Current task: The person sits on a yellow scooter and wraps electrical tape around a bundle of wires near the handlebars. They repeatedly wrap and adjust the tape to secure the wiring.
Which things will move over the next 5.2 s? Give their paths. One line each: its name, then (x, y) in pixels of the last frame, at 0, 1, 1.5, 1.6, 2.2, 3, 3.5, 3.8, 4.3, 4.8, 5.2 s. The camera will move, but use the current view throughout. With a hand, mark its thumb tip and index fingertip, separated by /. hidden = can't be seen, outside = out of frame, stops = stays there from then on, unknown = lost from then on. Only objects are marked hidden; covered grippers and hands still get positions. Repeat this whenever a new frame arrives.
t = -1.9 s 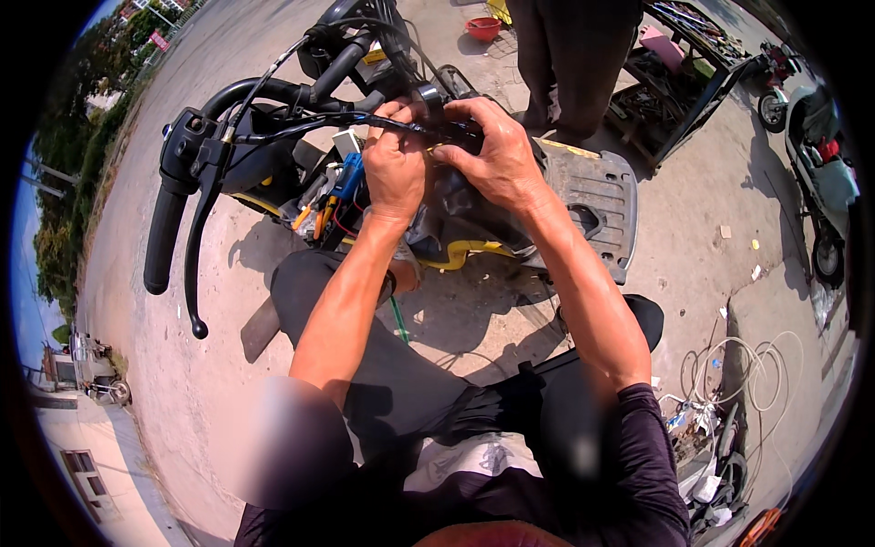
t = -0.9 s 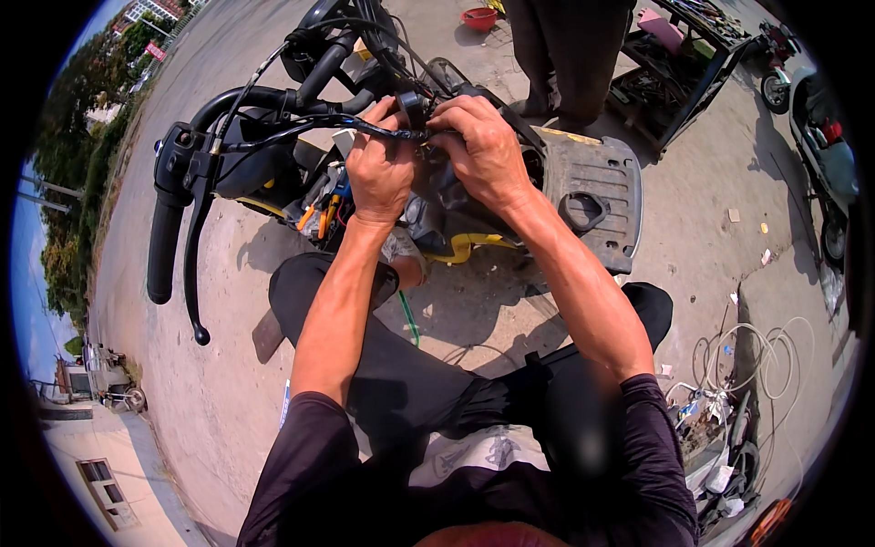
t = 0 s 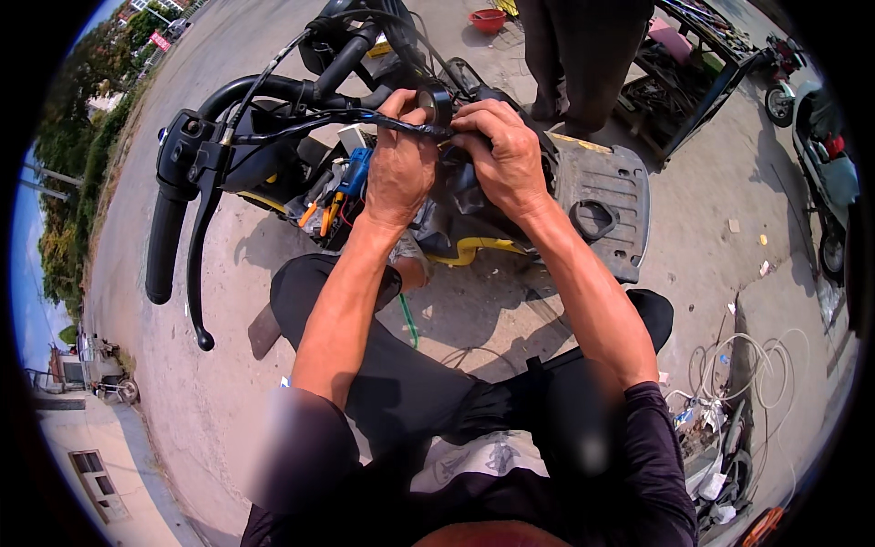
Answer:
black electrical tape roll: (435, 104) (423, 149) (462, 157) (463, 154) (464, 169) (467, 125) (423, 125) (398, 127) (396, 120) (413, 116) (414, 116)
black wire bundle: (424, 129) (419, 118) (425, 123) (425, 123) (396, 140) (390, 135) (381, 133) (374, 129) (366, 131) (415, 131) (405, 134)
left hand: (429, 138)/(432, 106) (441, 158)/(425, 140) (472, 170)/(451, 145) (460, 165)/(449, 137) (420, 165)/(419, 160) (431, 162)/(426, 155) (430, 164)/(430, 143) (423, 171)/(429, 142) (422, 162)/(422, 144) (440, 142)/(421, 126) (391, 147)/(373, 127)
right hand: (462, 138)/(458, 126) (460, 134)/(467, 125) (472, 147)/(475, 142) (469, 150)/(474, 143) (478, 160)/(483, 147) (474, 121)/(473, 98) (423, 108)/(429, 95) (407, 105)/(410, 101) (422, 121)/(420, 110) (441, 141)/(435, 123) (445, 141)/(446, 125)

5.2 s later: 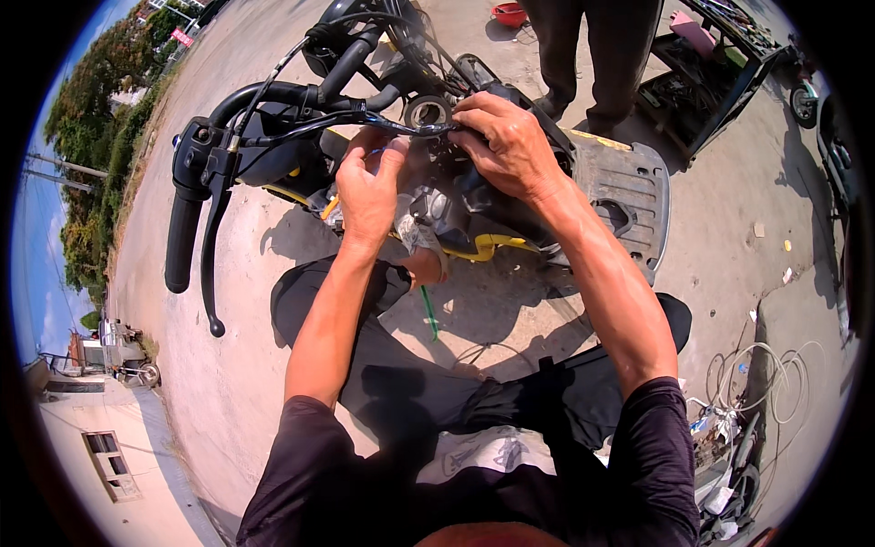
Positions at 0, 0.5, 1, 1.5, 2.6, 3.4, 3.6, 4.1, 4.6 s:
black electrical tape roll: (427, 114) (438, 154) (468, 145) (469, 154) (467, 121) (446, 116) (440, 115) (426, 112) (439, 114)
black wire bundle: (417, 131) (426, 116) (436, 120) (439, 120) (409, 126) (374, 129) (375, 118) (428, 124) (433, 116)
left hand: (403, 145)/(386, 124) (437, 159)/(433, 131) (454, 154)/(463, 130) (441, 149)/(450, 125) (438, 154)/(438, 149) (426, 172)/(435, 140) (424, 155)/(420, 132) (437, 136)/(415, 138) (432, 128)/(416, 113)
right hand: (457, 138)/(458, 123) (464, 125)/(465, 108) (478, 125)/(485, 115) (485, 144)/(495, 123) (481, 125)/(476, 103) (421, 115)/(418, 100) (447, 114)/(421, 106) (463, 136)/(458, 111) (466, 126)/(468, 109)

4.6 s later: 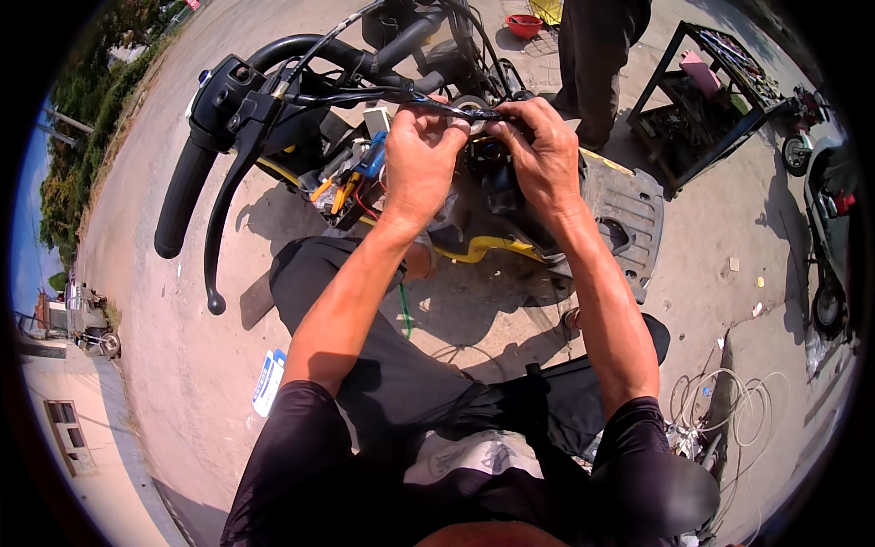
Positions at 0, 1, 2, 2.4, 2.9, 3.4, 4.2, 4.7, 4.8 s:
black electrical tape roll: (469, 111) (499, 159) (501, 107) (487, 105) (470, 104) (454, 102) (465, 97) (467, 148) (474, 157)
black wire bundle: (462, 112) (476, 116) (438, 118) (419, 108) (411, 107) (462, 123) (462, 113) (474, 106) (473, 105)
left hand: (461, 123)/(445, 106) (484, 165)/(488, 133) (450, 153)/(472, 139) (464, 163)/(476, 133) (462, 153)/(471, 131) (451, 134)/(469, 116) (454, 107)/(447, 99) (462, 147)/(456, 123) (473, 157)/(467, 130)
right hand: (495, 127)/(499, 111) (502, 147)/(518, 145) (517, 111)/(524, 100) (476, 106)/(477, 86) (447, 101)/(443, 90) (490, 137)/(484, 111) (486, 131)/(493, 114) (500, 119)/(503, 105) (499, 117)/(502, 103)

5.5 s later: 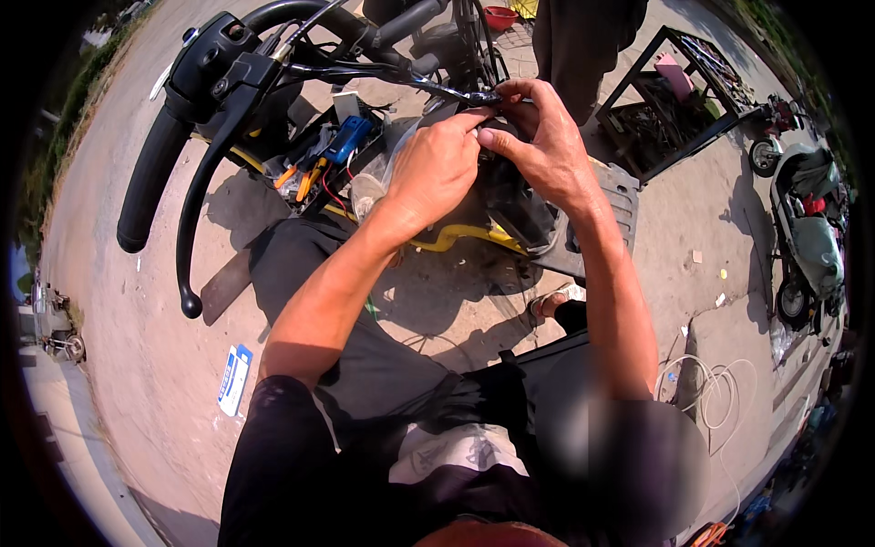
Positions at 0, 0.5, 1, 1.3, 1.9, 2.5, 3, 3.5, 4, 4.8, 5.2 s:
black electrical tape roll: (489, 139) (492, 127) (505, 115) (523, 105) (523, 96) (565, 153) (584, 184) (594, 189) stops
black wire bundle: (465, 96) (458, 99) (444, 90) (448, 92) (409, 92) (401, 100) (376, 75) (406, 85) (430, 113) (358, 79) (384, 69)
left hand: (473, 136)/(488, 116) (469, 136)/(470, 119) (478, 125)/(485, 106) (485, 133)/(485, 112) (499, 119)/(496, 113) (492, 126)/(488, 119) (470, 91)/(454, 85) (439, 104)/(426, 93) (442, 129)/(461, 97) (452, 119)/(442, 103) (468, 119)/(471, 89)
right hand: (485, 133)/(503, 90) (491, 150)/(502, 105) (503, 131)/(517, 117) (516, 127)/(533, 116) (512, 119)/(526, 110) (588, 89)/(594, 93) (588, 192)/(586, 188) (643, 231)/(654, 220) (650, 276)/(661, 272) (656, 285)/(663, 279) (591, 181)/(599, 163)

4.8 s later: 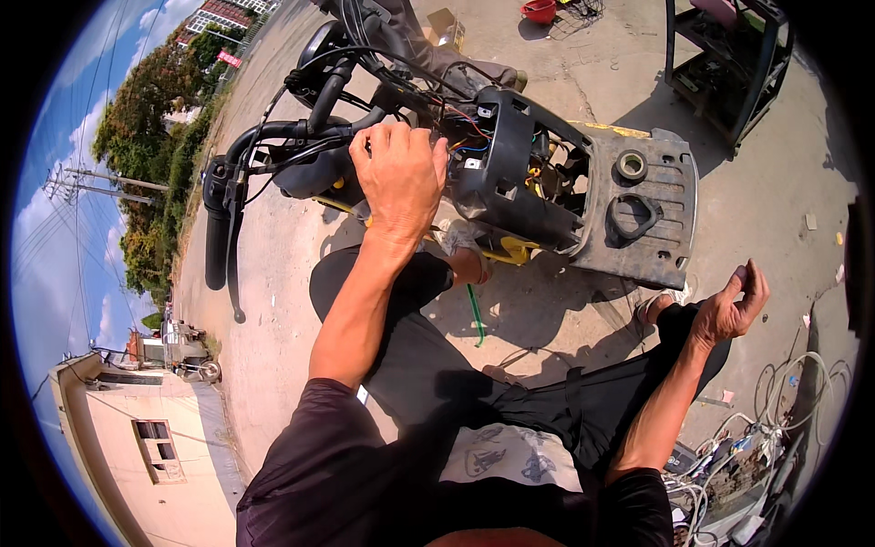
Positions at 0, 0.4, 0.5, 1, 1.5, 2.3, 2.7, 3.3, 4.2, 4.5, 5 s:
black wire bundle: (358, 138) (358, 131) (363, 129) (369, 136) (364, 135) (360, 135) (356, 138) (363, 135) (376, 141) stops
thin black cable with green wire ends: hidden hidden hidden (454, 88) (450, 77) (453, 63) (449, 74) (451, 61) (466, 74) (464, 81) (448, 97)
left hand: (444, 143)/(429, 133) (453, 140)/(441, 113) (456, 133)/(444, 104) (454, 136)/(443, 115) (456, 131)/(443, 105) (448, 115)/(446, 95) (462, 111)/(444, 90) (450, 110)/(436, 82) (463, 75)/(481, 73) (455, 81)/(474, 83) (444, 115)/(448, 94)
right hand: (744, 270)/(751, 262) (573, 160)/(568, 137) (509, 121)/(501, 102) (456, 94)/(468, 86) (450, 79)/(458, 82) (462, 56)/(460, 73) (459, 76)/(466, 70) (466, 59)/(464, 64) (571, 65)/(564, 57) (667, 192)/(659, 172) (651, 204)/(643, 181)

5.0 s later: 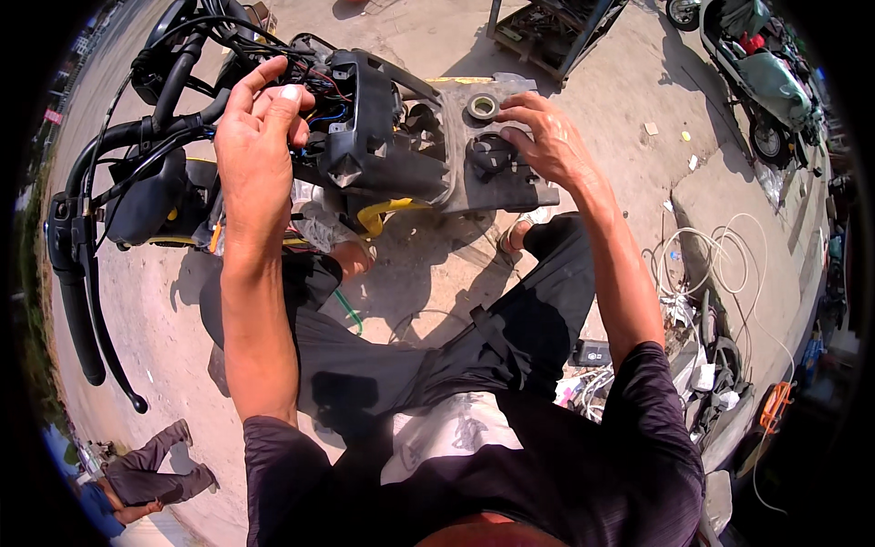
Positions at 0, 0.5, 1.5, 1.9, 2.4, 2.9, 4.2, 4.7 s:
black electrical tape roll: (483, 107) (471, 72) (306, 86) (301, 97) (326, 75) (325, 72) (323, 3) (318, 11)
thin black cable with green wire ends: (297, 66) hidden hidden hidden hidden hidden (315, 40) (313, 39)
left hand: (296, 86)/(293, 65) (347, 117)/(350, 93) (294, 129)/(274, 125) (306, 133)/(283, 132) (314, 122)/(294, 119) (321, 118)/(305, 122) (352, 61)/(313, 52) (325, 47)/(310, 48)
right hand: (505, 140)/(493, 122) (479, 94)/(471, 81) (328, 130)/(317, 98) (333, 133)/(330, 102) (339, 116)/(336, 92) (361, 99)/(353, 56) (312, 7)/(327, 4) (309, 14)/(325, 12)

